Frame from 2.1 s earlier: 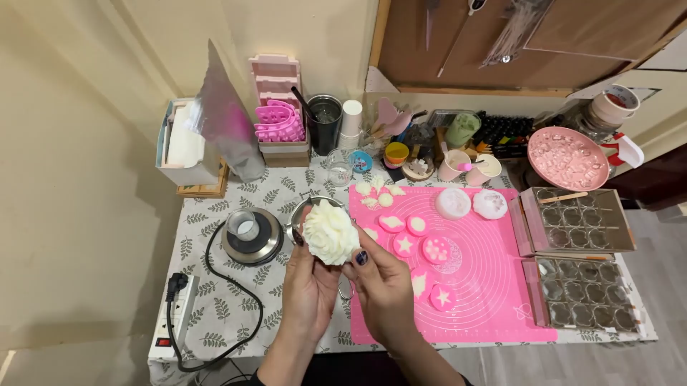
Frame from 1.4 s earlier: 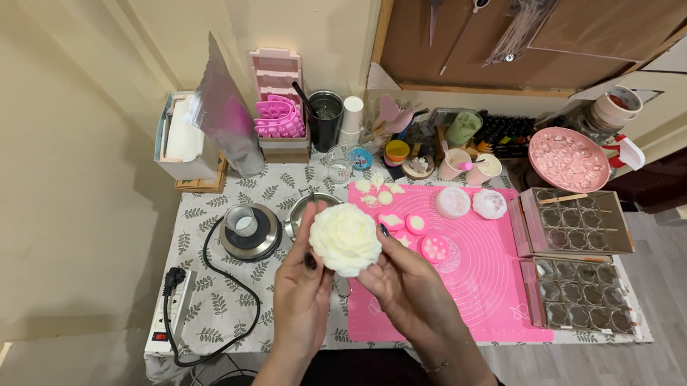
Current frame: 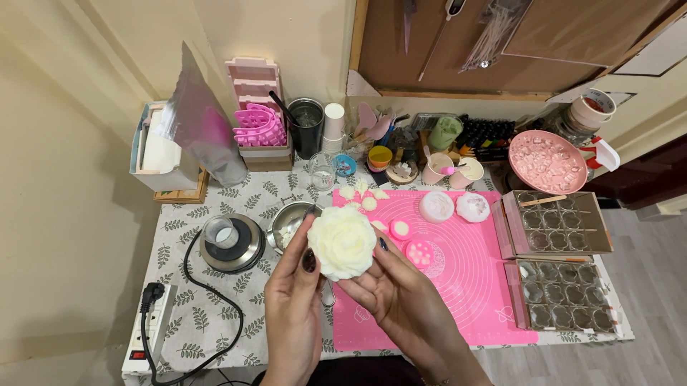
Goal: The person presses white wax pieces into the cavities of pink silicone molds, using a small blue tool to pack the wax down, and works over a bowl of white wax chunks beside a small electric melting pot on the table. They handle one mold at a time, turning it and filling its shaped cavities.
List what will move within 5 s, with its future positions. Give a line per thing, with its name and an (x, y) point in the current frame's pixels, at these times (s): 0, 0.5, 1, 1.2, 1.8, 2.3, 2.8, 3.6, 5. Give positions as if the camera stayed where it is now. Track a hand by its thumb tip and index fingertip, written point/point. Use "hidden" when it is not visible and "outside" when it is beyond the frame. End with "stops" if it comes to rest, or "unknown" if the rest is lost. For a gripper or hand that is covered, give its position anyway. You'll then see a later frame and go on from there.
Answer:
white wax flower: (341, 242) (340, 244) (349, 252) (363, 251) (398, 204) (395, 202) (403, 196) stops
small clear plastic cup: (220, 232) (220, 232) (220, 232) (220, 232) (220, 232) (220, 232) (220, 232) (222, 228) (297, 283)
steel melting bowl with wire handle: (292, 225) (292, 225) (292, 225) (292, 225) (292, 225) (292, 225) (292, 225) (292, 225) (309, 222)
left hand: (313, 258)/(308, 221) (304, 261)/(309, 231) (322, 252)/(337, 249) (323, 252)/(337, 257) (336, 232)/(341, 229) (288, 247)/(301, 251) (218, 285)/(242, 297) (243, 235)/(198, 215) (247, 283)/(221, 274)
right hand: (382, 245)/(356, 230) (384, 253)/(367, 222) (343, 277)/(358, 229) (350, 278)/(374, 228) (387, 220)/(405, 194) (389, 216)/(404, 196) (360, 233)/(358, 234) (356, 264)/(354, 271) (339, 238)/(325, 267)

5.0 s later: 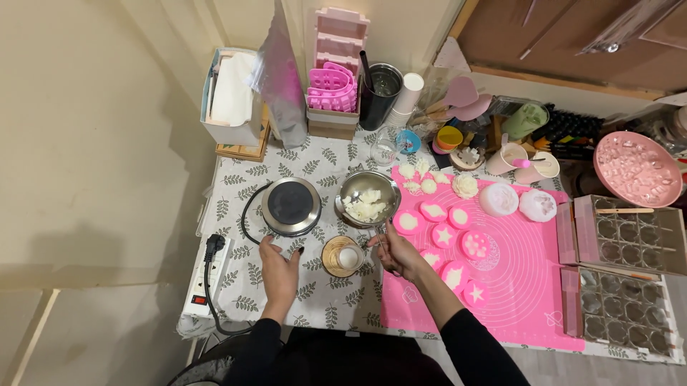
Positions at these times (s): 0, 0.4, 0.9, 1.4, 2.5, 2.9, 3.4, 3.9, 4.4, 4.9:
white paper tissue: hidden hidden (234, 89) (241, 135) (335, 215) (285, 196) (286, 213) (278, 195) (282, 214) (344, 168)
left hand: (296, 250)/(272, 237) (282, 250)/(294, 267) (247, 141)/(231, 112) (229, 169)/(228, 165) (313, 235)/(313, 219) (302, 229)/(261, 197) (300, 231)/(263, 200) (306, 228)/(265, 201) (304, 231)/(264, 200) (306, 236)/(259, 205)
right hand: (392, 219)/(372, 245) (393, 229)/(381, 241) (368, 216)/(352, 228) (328, 213)/(331, 185) (339, 217)/(329, 214) (293, 210)/(283, 193) (295, 218)/(284, 210) (287, 201)/(280, 192) (294, 221)/(281, 212) (344, 170)/(348, 160)

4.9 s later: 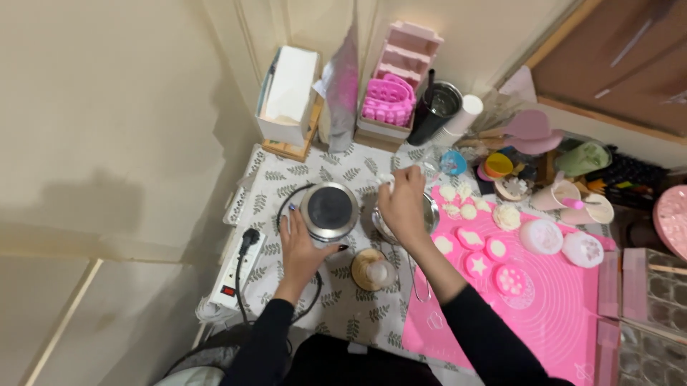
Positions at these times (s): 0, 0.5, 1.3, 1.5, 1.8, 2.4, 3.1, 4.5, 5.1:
white paper tissue: (388, 182) (357, 263) (343, 293) (365, 237) (347, 191) (315, 260) (306, 276) (207, 304) (191, 312)
left hand: (337, 244)/(296, 205) (325, 219)/(312, 191) (311, 214)/(304, 189) (307, 217)/(293, 179) (321, 244)/(295, 184) (321, 248)/(299, 188) (296, 264)/(307, 262) (220, 292)/(211, 289) (202, 289)/(187, 292)
right hand: (387, 185)/(393, 175) (360, 266)/(353, 258) (342, 295)/(340, 283) (361, 241)/(364, 229) (354, 200)/(345, 184) (319, 267)/(320, 256) (314, 276)/(305, 265) (335, 259)/(338, 239) (332, 257)/(341, 236)

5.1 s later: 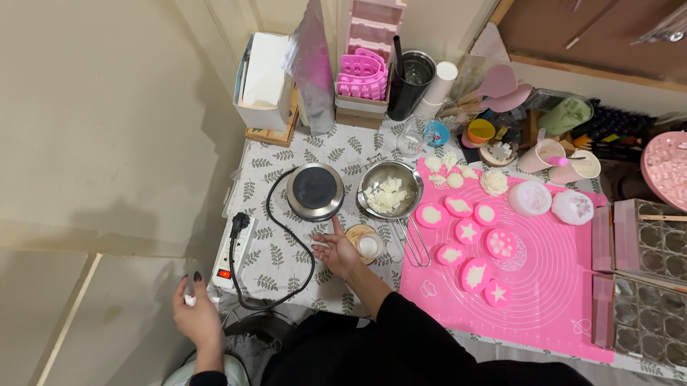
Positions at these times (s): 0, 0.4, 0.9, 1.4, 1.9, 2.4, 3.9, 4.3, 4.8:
small clear plastic cup: (368, 247) (368, 247) (368, 247) (368, 247) (368, 247) (368, 247) (308, 185) stops
white paper tissue: (190, 299) (187, 287) (211, 265) (220, 263) (226, 261) (239, 261) (257, 278) (273, 280) (332, 260)
steel melting bowl with wire handle: (390, 191) (390, 191) (390, 191) (390, 191) (390, 191) (390, 191) (390, 191) (390, 191) (376, 197)
left hand: (198, 276)/(185, 281) (198, 266)/(184, 270) (223, 248)/(211, 241) (230, 249)/(219, 241) (240, 249)/(229, 240) (252, 248)/(241, 239) (261, 260)/(264, 260) (259, 253)/(277, 261) (335, 229)/(341, 233)
right hand: (325, 238)/(334, 218) (324, 241)/(331, 221) (323, 235)/(331, 219) (323, 236)/(332, 219) (320, 234)/(331, 218) (318, 238)/(330, 220) (304, 202)/(319, 174) (354, 229)/(390, 191) (358, 258)/(381, 241)

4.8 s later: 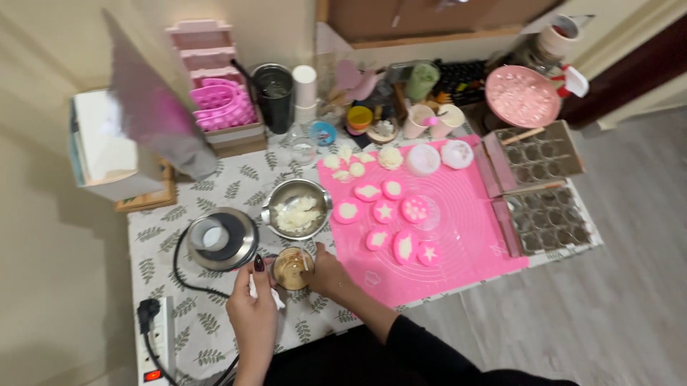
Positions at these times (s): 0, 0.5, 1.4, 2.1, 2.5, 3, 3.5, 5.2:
white paper tissue: (270, 295) (354, 247) (416, 198) (429, 197) (444, 186) (424, 199) (425, 205) (449, 240)
left hand: (260, 264)/(271, 264) (345, 248)/(335, 220) (396, 222)/(365, 202) (418, 200)/(400, 174) (443, 204)/(419, 171) (406, 193)/(407, 194) (411, 196)/(411, 196) (444, 234)/(444, 226)
right hand: (304, 274)/(320, 247) (349, 256)/(346, 248) (418, 199)/(405, 192) (429, 204)/(423, 192) (443, 190)/(438, 185) (443, 192)/(427, 196) (445, 208)/(428, 187) (432, 292)/(434, 301)

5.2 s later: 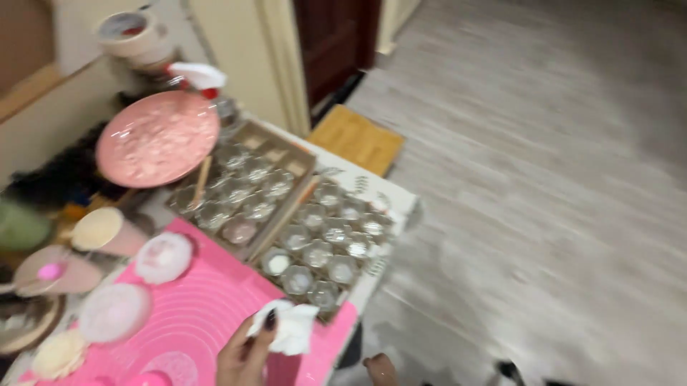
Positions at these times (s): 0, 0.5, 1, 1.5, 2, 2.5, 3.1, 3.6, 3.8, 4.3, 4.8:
white paper tissue: (286, 326) (178, 274) (172, 304) (366, 324) (383, 333) hidden hidden hidden hidden hidden hidden
black lined trash bin: hidden hidden (386, 308) (396, 339) (389, 330) stops
left hand: (269, 331)/(270, 313) (159, 289)/(177, 279) (151, 313)/(161, 297) (347, 325)/(344, 307) (388, 337)/(381, 336) (372, 378)/(349, 366) outside (380, 345)/(376, 328) (376, 332)/(372, 314) (369, 355)/(364, 334) outside

